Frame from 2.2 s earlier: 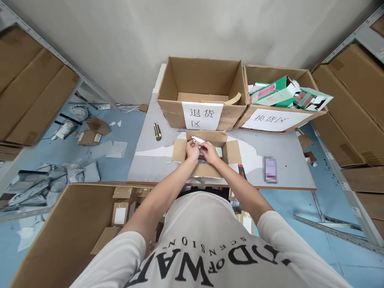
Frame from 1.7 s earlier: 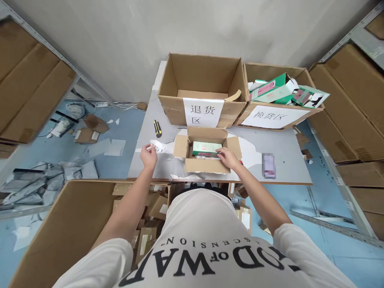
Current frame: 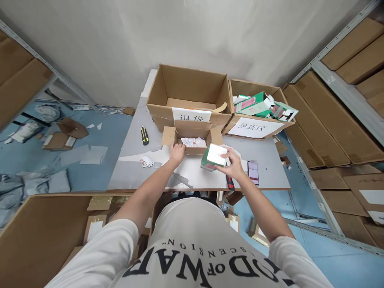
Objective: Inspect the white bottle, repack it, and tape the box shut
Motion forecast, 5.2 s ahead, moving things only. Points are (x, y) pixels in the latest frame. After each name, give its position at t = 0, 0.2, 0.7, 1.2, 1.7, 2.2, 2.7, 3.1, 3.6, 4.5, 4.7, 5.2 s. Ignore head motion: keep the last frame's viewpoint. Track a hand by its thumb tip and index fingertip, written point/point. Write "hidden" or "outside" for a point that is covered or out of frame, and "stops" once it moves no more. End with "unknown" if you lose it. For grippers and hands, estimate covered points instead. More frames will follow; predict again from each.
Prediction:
green and white product box: (215, 158) (211, 169) (208, 167) (208, 168) (212, 171) (211, 165) (212, 171) (211, 170) (212, 173) (211, 167) hidden hidden
white bottle: hidden hidden hidden hidden hidden hidden (214, 168) (211, 169) (214, 170) (223, 144) (215, 147) (216, 153)
left hand: (185, 151)/(186, 149) (185, 153)/(188, 145) (207, 179)/(202, 158) (215, 181)/(209, 160) (216, 182)/(208, 160) (213, 172)/(211, 155) (209, 173)/(213, 160) (213, 181)/(212, 161) (216, 179)/(212, 165) (217, 170)/(208, 151) (221, 172)/(209, 150) (220, 173)/(205, 156)
right hand: (215, 166)/(222, 158) (210, 174)/(215, 169) (210, 174)/(213, 167) (211, 176)/(209, 168) (218, 157)/(220, 149) (219, 171)/(214, 173) (220, 175)/(216, 173) (214, 173)/(210, 167) (219, 175)/(212, 168) (231, 164)/(235, 149) (206, 176)/(206, 166) (230, 143)/(231, 134)

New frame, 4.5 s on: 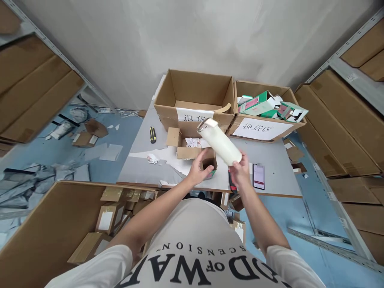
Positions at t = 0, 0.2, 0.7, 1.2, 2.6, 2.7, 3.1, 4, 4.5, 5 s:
green and white product box: (209, 165) hidden hidden hidden hidden hidden hidden (206, 172) (205, 165) (207, 167)
white bottle: (220, 142) (213, 145) (213, 151) (217, 151) (218, 149) (217, 148) (219, 151) (225, 148) (223, 158) (214, 167)
left hand: (212, 167)/(207, 149) (216, 169)/(207, 148) (216, 171)/(203, 153) (201, 165)/(213, 165) (212, 173)/(206, 164) (214, 174)/(204, 162) (213, 173)/(207, 163) (212, 175)/(203, 162) (214, 174)/(204, 155) (213, 177)/(205, 156)
right hand: (227, 162)/(233, 148) (203, 173)/(203, 163) (224, 140)/(228, 132) (229, 133)/(231, 133) (250, 133)/(239, 124) (248, 134)/(239, 126) (231, 136)/(231, 131) (237, 140)/(241, 131) (234, 160)/(242, 151) (220, 175)/(217, 160)

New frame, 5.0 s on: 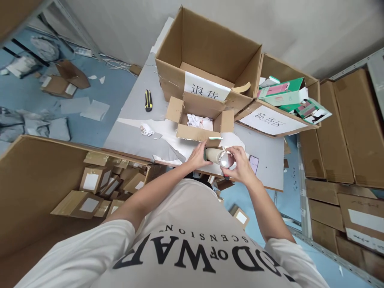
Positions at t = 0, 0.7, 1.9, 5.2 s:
left hand: (212, 164)/(209, 140) (213, 165)/(207, 149) (208, 165)/(206, 149) (181, 133)/(181, 127)
right hand: (224, 166)/(225, 150) (209, 162)/(214, 153) (209, 161)/(208, 155) unknown

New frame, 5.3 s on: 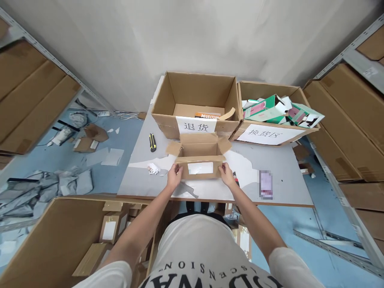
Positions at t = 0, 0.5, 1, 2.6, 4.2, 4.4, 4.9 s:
small brown cardboard shipping box: (200, 158) (206, 173) (205, 174) stops
red and black utility knife: (236, 179) (236, 179) (236, 179) hidden (239, 181) (254, 172) (242, 178)
left hand: (182, 168)/(182, 164) (189, 175)/(187, 171) (186, 196)/(187, 187) (199, 194)/(197, 182) (196, 190)/(198, 183) (197, 192)/(198, 183) (179, 183)/(169, 173)
right hand: (219, 167)/(219, 166) (222, 178)/(225, 182) (222, 198)/(223, 188) unknown

